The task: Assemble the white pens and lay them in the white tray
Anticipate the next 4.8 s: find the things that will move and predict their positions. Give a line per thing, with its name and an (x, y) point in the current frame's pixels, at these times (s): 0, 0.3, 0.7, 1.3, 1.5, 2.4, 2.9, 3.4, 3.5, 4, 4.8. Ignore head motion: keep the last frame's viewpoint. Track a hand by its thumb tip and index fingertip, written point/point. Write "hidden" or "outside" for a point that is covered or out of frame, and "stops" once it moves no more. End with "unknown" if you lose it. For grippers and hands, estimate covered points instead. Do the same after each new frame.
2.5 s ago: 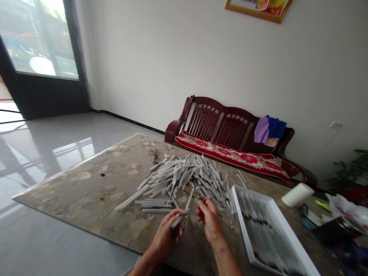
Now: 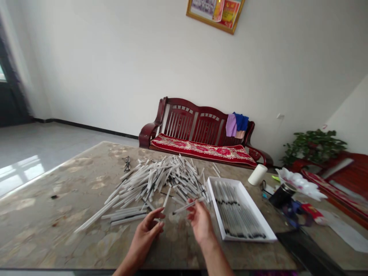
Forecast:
white pen: (187, 206) (240, 184) (243, 189) hidden hidden hidden hidden hidden hidden hidden hidden
left hand: (164, 221)/(164, 211) (167, 222)/(168, 219) (166, 220)/(167, 220) (165, 220)/(167, 220) (166, 220)/(168, 221) (172, 243)/(181, 217) (180, 220)/(186, 206) (162, 202)/(174, 198) (162, 204)/(174, 200) (167, 216)/(175, 214) (210, 261)/(218, 256)
right hand: (196, 199)/(192, 200) (238, 182)/(237, 181) (243, 186)/(240, 184) (236, 190)/(235, 188) (224, 185)/(221, 184) (185, 195)/(183, 193) (197, 182)/(197, 176) (191, 199)/(185, 192) (195, 201)/(191, 194) (199, 209)/(195, 207) (200, 203)/(199, 204)

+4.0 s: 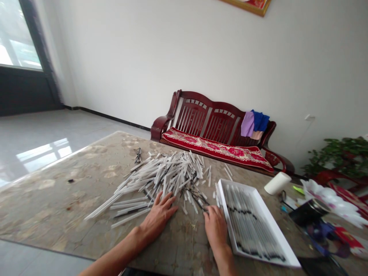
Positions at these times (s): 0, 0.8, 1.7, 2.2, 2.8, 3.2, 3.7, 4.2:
left hand: (173, 216)/(182, 215) outside/(228, 272) (191, 232)/(190, 239) (180, 223)/(182, 228) (177, 219)/(182, 222) (179, 214)/(187, 207) (167, 198)/(168, 200) (167, 196)/(166, 197)
right hand: (207, 213)/(204, 210) (209, 207)/(207, 207) (206, 209)/(204, 208) (213, 214)/(207, 213) (203, 211)/(200, 211) (198, 222)/(195, 227) (197, 218)/(195, 216) (199, 221)/(195, 221)

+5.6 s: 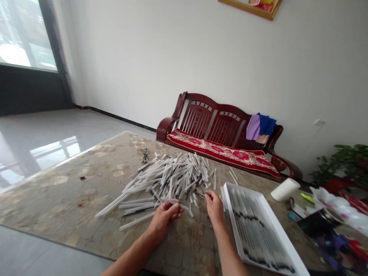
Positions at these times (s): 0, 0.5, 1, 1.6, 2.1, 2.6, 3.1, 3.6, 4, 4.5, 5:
left hand: (180, 204)/(178, 202) (179, 203)/(178, 204) (176, 201)/(175, 201) (179, 203)/(177, 203) (183, 207)/(181, 207) (182, 207)/(180, 207) (184, 209)/(181, 210) (185, 209)/(182, 209) (184, 209)/(182, 210) (185, 211)/(182, 211) (178, 202)/(181, 207)
right hand: (206, 194)/(203, 193) (197, 190)/(195, 190) (193, 203)/(192, 202) (190, 206)/(190, 205) (194, 210)/(190, 217) (192, 211)/(190, 218) (193, 213)/(191, 224) (196, 212)/(190, 225) (194, 213)/(190, 225) (193, 213)/(189, 227) (197, 201)/(195, 200)

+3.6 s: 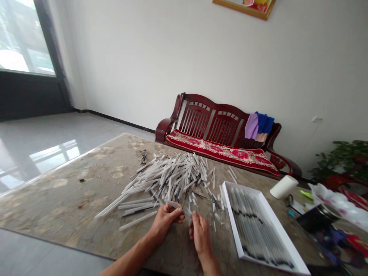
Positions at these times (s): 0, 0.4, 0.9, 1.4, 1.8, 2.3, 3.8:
white pen: (178, 207) (177, 207) (177, 206) (173, 201) (186, 203) (190, 204) (266, 199)
left hand: (183, 208)/(181, 209) (183, 208)/(181, 209) (183, 210)/(181, 210) (177, 201)/(180, 206) (184, 209)/(187, 211) (186, 213)/(188, 216) (187, 215)/(188, 221)
right hand: (195, 211)/(189, 224) (193, 212)/(189, 224) (192, 212)/(188, 226) (196, 201)/(194, 200) (199, 196)/(197, 193) (198, 193)/(197, 192) (262, 198)/(262, 203)

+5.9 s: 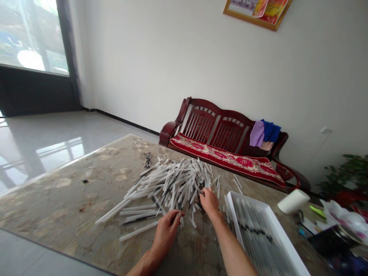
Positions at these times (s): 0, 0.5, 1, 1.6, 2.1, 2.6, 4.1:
white pen: hidden hidden (179, 228) (171, 209) (172, 210) (176, 212) (177, 211)
left hand: (182, 213)/(184, 216) (181, 213)/(184, 214) (184, 222)/(189, 219) (179, 209)/(175, 207) (178, 210)/(176, 208) (182, 213)/(179, 211) (183, 211)/(180, 210)
right hand: (203, 194)/(201, 194) (193, 196)/(195, 201) (188, 219)/(189, 229) (206, 210)/(200, 209) (206, 211)/(200, 210) (199, 212)/(193, 211) (194, 218)/(195, 215)

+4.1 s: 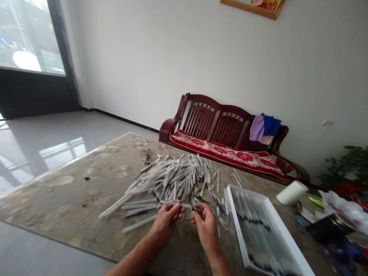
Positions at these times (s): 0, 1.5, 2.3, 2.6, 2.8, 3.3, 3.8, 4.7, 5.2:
white pen: (177, 204) (183, 197) (183, 195) (184, 197) (184, 196) (185, 197) (184, 195) (191, 200) (192, 203)
thin black ink refill: (202, 211) (205, 202) (206, 201) (206, 203) (206, 203) (207, 204) (205, 201) (203, 202) hidden
left hand: (182, 204)/(179, 203) (190, 198)/(187, 198) (192, 199)/(188, 198) (192, 199)/(188, 198) (192, 199)/(188, 198) (193, 201)/(189, 199) (190, 197)/(187, 197) (187, 202)/(191, 200) (188, 204)/(190, 203)
right hand: (193, 210)/(194, 207) (198, 202)/(196, 209) (198, 203)/(194, 208) (197, 203)/(194, 211) (197, 204)/(194, 206) (199, 202)/(195, 208) (200, 202)/(192, 211) (206, 204)/(204, 202) (204, 206)/(201, 203)

